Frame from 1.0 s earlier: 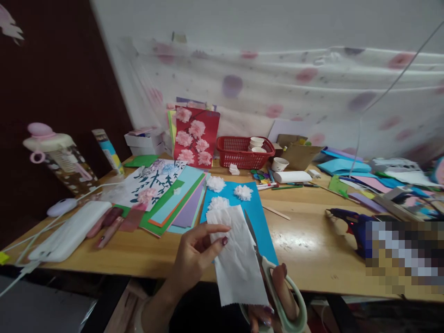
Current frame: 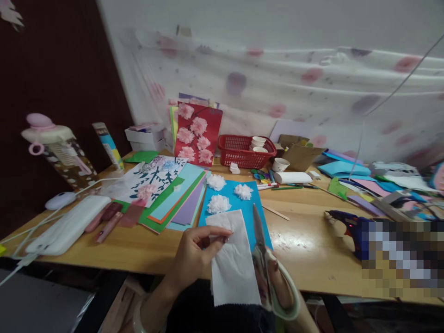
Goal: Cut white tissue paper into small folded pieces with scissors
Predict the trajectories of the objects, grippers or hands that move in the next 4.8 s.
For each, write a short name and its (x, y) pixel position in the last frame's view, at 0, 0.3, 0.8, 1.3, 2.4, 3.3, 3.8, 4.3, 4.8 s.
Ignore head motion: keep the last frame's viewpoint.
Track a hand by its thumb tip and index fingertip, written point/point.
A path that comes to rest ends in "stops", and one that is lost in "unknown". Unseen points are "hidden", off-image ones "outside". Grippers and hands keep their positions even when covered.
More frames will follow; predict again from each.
white tissue paper sheet: (233, 258) (228, 231) (239, 229) (244, 223) (243, 228) (241, 231) (234, 230) (237, 225) (238, 229)
scissors with pale green handles: (267, 261) (299, 240) (305, 244) stops
left hand: (224, 238)/(231, 235) (222, 232)/(229, 228) (231, 229)/(240, 237) (232, 226)/(236, 237) (234, 208)/(236, 203) (235, 210)/(232, 210) (226, 203)/(221, 200) (233, 209)/(229, 202) (233, 202)/(229, 204)
right hand: (263, 256)/(257, 264) (295, 240)/(299, 240) (278, 233)/(279, 220) (252, 223)/(246, 216) (256, 215)/(243, 215) (256, 216)/(242, 218) (241, 224)/(229, 218) (243, 221)/(233, 224) (247, 219)/(237, 223)

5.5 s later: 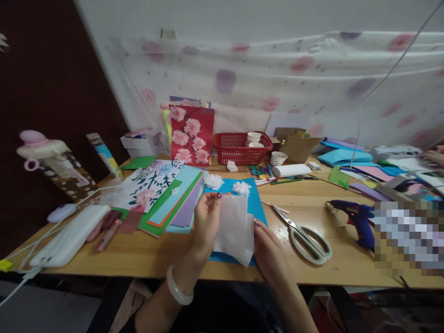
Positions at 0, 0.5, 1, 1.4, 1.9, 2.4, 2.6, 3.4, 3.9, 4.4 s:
white tissue paper sheet: (234, 228) (253, 233) (267, 232) (267, 233) (264, 232) (267, 230) (263, 233) (254, 235) (249, 224) (246, 229)
left hand: (222, 194)/(220, 198) (246, 188)/(240, 191) (255, 198)/(251, 200) (253, 200)/(251, 201) (255, 201)/(253, 200) (258, 207)/(250, 200) (260, 209)/(254, 209) (251, 225)/(250, 224) (240, 217)/(245, 216) (222, 212)/(232, 210)
right hand: (254, 221)/(241, 218) (274, 216)/(264, 206) (286, 226)/(275, 213) (288, 221)/(266, 211) (276, 222)/(263, 212) (286, 222)/(270, 213) (282, 223)/(266, 215) (258, 228)/(248, 223) (254, 227)/(246, 217) (263, 232)/(254, 225)

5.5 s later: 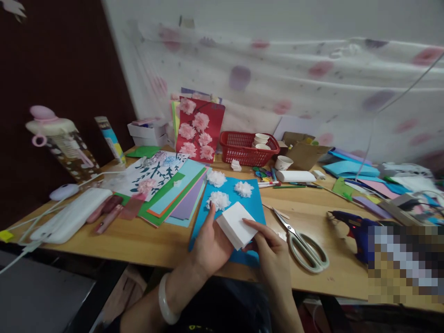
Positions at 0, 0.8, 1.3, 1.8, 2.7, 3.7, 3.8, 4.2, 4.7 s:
white tissue paper sheet: (237, 226) (229, 226) (229, 228) (247, 232) (251, 243) (249, 244) (249, 244) (248, 246) (245, 246)
left hand: (215, 201)/(239, 205) (217, 202)/(231, 203) (222, 207)/(233, 203) (246, 230)/(245, 215) (239, 239)/(239, 237) (236, 237)/(241, 231) (235, 237)/(239, 233) (236, 240)/(235, 234) (239, 240)/(236, 238)
right hand: (252, 231)/(244, 223) (241, 236)/(228, 229) (251, 232)/(245, 219) (241, 235)/(239, 228) (259, 236)/(250, 235) (263, 243)/(248, 238) (262, 243)/(247, 238) (266, 240)/(254, 239) (265, 237)/(255, 241)

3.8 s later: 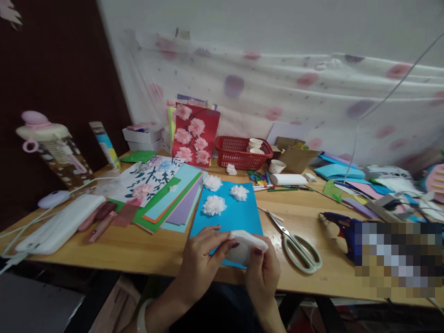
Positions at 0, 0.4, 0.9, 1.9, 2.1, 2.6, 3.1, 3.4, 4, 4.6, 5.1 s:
white tissue paper sheet: (246, 247) (244, 249) (242, 250) (240, 243) (236, 240) (236, 230) (237, 234) (237, 233) (240, 240) (240, 246) (239, 250)
left hand: (231, 240)/(236, 236) (233, 243)/(232, 237) (236, 244)/(233, 241) (237, 247)/(240, 248) (227, 238)/(237, 241) (225, 233)/(214, 225) (228, 240)/(225, 232) (229, 241)/(224, 233) (227, 238)/(231, 238) (232, 245)/(240, 245) (248, 262)/(252, 257)
right hand: (257, 246)/(244, 241) (261, 242)/(250, 242) (261, 239)/(251, 244) (253, 229)/(248, 232) (249, 231)/(243, 232) (239, 238)/(237, 229) (237, 240)/(232, 233) (237, 240)/(231, 233) (236, 245)/(230, 239) (234, 250)/(227, 248) (237, 259)/(225, 256)

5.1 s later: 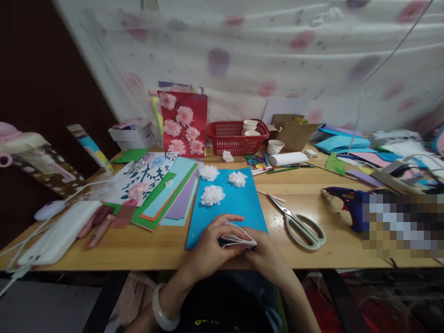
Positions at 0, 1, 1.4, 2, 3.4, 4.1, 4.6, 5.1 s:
white tissue paper sheet: (239, 238) (243, 242) (242, 239) (238, 232) (237, 230) (242, 233) (233, 219) (215, 205)
left hand: (249, 248)/(252, 243) (253, 246)/(258, 245) (236, 240)/(239, 230) (229, 222)/(230, 224) (228, 225)/(228, 227) (233, 233)/(239, 220) (226, 226)/(225, 215) (208, 215)/(211, 203)
right hand: (239, 246)/(225, 245) (237, 245)/(220, 243) (233, 240)/(225, 248) (248, 222)/(245, 236) (248, 223)/(240, 233) (258, 218)/(251, 228) (279, 214)/(275, 214) (297, 221)/(297, 222)

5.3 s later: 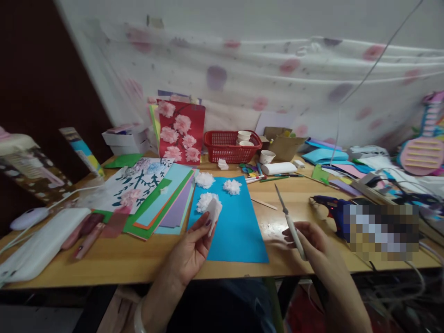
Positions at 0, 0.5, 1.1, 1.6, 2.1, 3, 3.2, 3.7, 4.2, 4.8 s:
white tissue paper sheet: (213, 216) (210, 214) (210, 215) (211, 216) (219, 223) (219, 225) (220, 224) (218, 222) (219, 221) (226, 231)
scissors with pale green handles: (292, 228) (261, 270) (250, 267) (252, 264) (257, 264) (258, 265) (259, 263) (258, 261) stops
left hand: (207, 227)/(207, 214) (204, 225)/(203, 213) (204, 226)/(203, 214) (213, 227)/(206, 217) (221, 240)/(213, 233) (221, 233)/(213, 230) (220, 234)/(213, 230) (217, 233)/(210, 227) (215, 230)/(208, 221) (226, 240)/(220, 227)
right hand: (288, 228)/(287, 229) (282, 263)/(243, 280) (261, 262)/(230, 285) (265, 252)/(234, 278) (273, 253)/(246, 277) (275, 257)/(248, 273) (281, 255)/(246, 269) (275, 253)/(253, 282) (274, 253)/(238, 268) (276, 250)/(242, 270)

